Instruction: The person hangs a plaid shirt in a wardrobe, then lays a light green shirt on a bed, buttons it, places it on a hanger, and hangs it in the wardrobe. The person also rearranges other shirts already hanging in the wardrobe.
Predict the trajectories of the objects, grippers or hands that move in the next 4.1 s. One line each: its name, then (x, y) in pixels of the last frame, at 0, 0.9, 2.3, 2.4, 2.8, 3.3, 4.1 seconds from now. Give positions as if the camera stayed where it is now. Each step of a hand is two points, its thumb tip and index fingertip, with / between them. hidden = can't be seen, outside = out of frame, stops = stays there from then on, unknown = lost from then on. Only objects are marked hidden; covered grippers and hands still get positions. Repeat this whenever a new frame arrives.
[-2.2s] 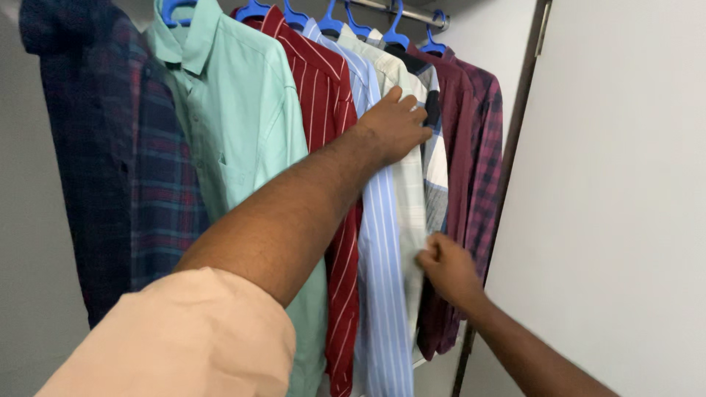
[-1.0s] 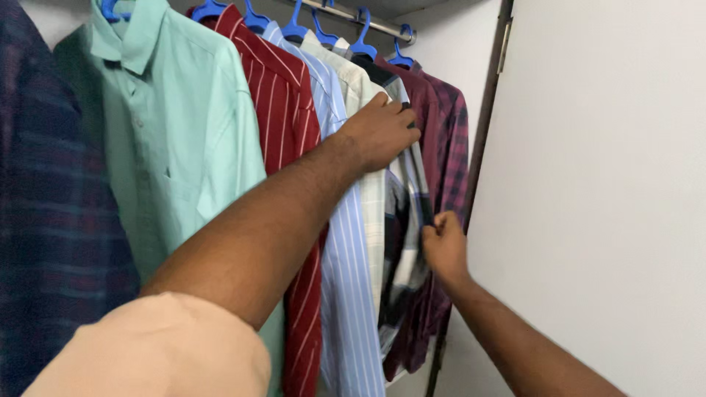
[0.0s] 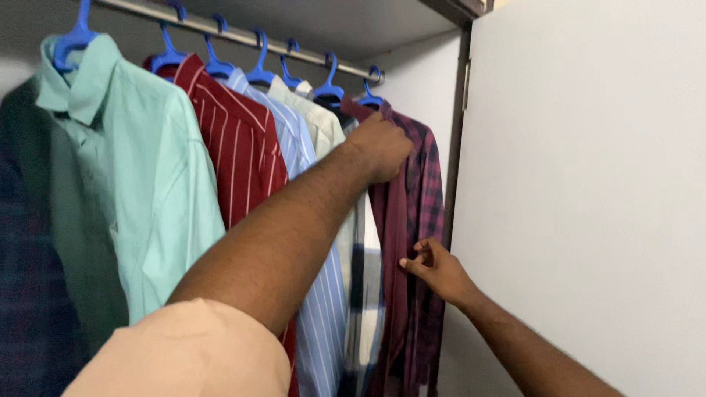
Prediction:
pink and navy plaid shirt on hanger: (427, 226) (427, 226) (419, 226) (420, 228) (419, 240) (415, 238) (419, 216)
plain maroon shirt on hanger: (392, 237) (402, 230) (386, 225) (383, 228) (376, 236) (383, 231) (384, 219)
left hand: (391, 161)/(395, 161) (414, 197)/(408, 166) (398, 144)/(394, 122) (399, 143)/(396, 122) (398, 142)/(392, 125) (409, 140)/(393, 119) (407, 137)/(391, 121)
right hand: (400, 265)/(412, 256) (415, 318)/(413, 314) (421, 169)/(435, 164) (428, 165)/(439, 157) (429, 205)/(441, 196) (412, 137)/(423, 117) (410, 97)/(416, 105)

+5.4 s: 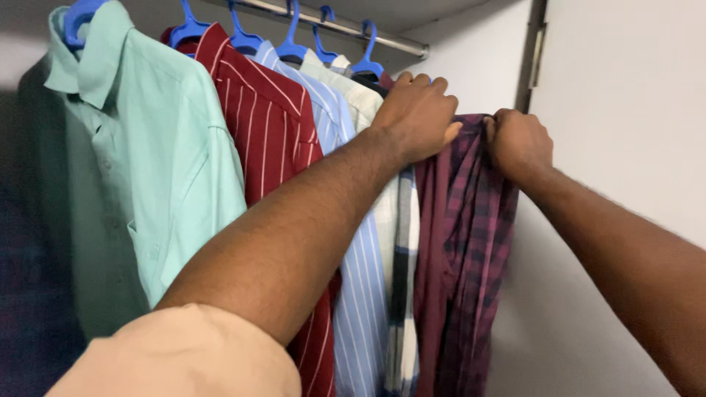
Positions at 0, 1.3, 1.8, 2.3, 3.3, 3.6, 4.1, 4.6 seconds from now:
pink and navy plaid shirt on hanger: (477, 259) outside hidden hidden hidden outside hidden hidden
navy plaid shirt on hanger: (28, 287) (28, 287) (28, 287) (28, 287) (28, 287) (28, 287) (28, 287) (9, 285)
plain maroon shirt on hanger: (430, 254) (362, 196) stops
left hand: (458, 130)/(442, 115) (333, 167)/(329, 151) (7, 233)/(27, 193) outside outside outside outside outside
right hand: (486, 120)/(496, 133) outside/(705, 111) unknown

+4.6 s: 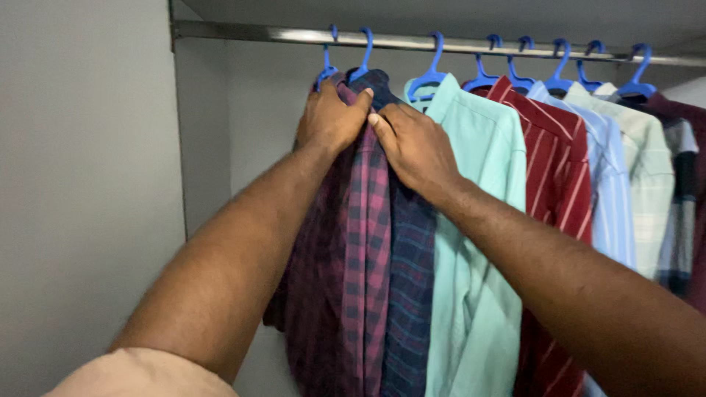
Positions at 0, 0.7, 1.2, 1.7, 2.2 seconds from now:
pink and navy plaid shirt on hanger: (342, 248) (336, 256) (370, 219) stops
navy plaid shirt on hanger: (410, 254) (382, 254) (364, 260) (380, 264) (399, 267)
left hand: (368, 94)/(327, 79) (322, 130)/(309, 104) (385, 135)/(359, 125) (402, 130)/(380, 120) (399, 190)/(365, 186)
right hand: (373, 120)/(381, 120) (497, 157)/(504, 127) (554, 155)/(565, 116) (574, 143)/(584, 120) (585, 225)/(598, 196)

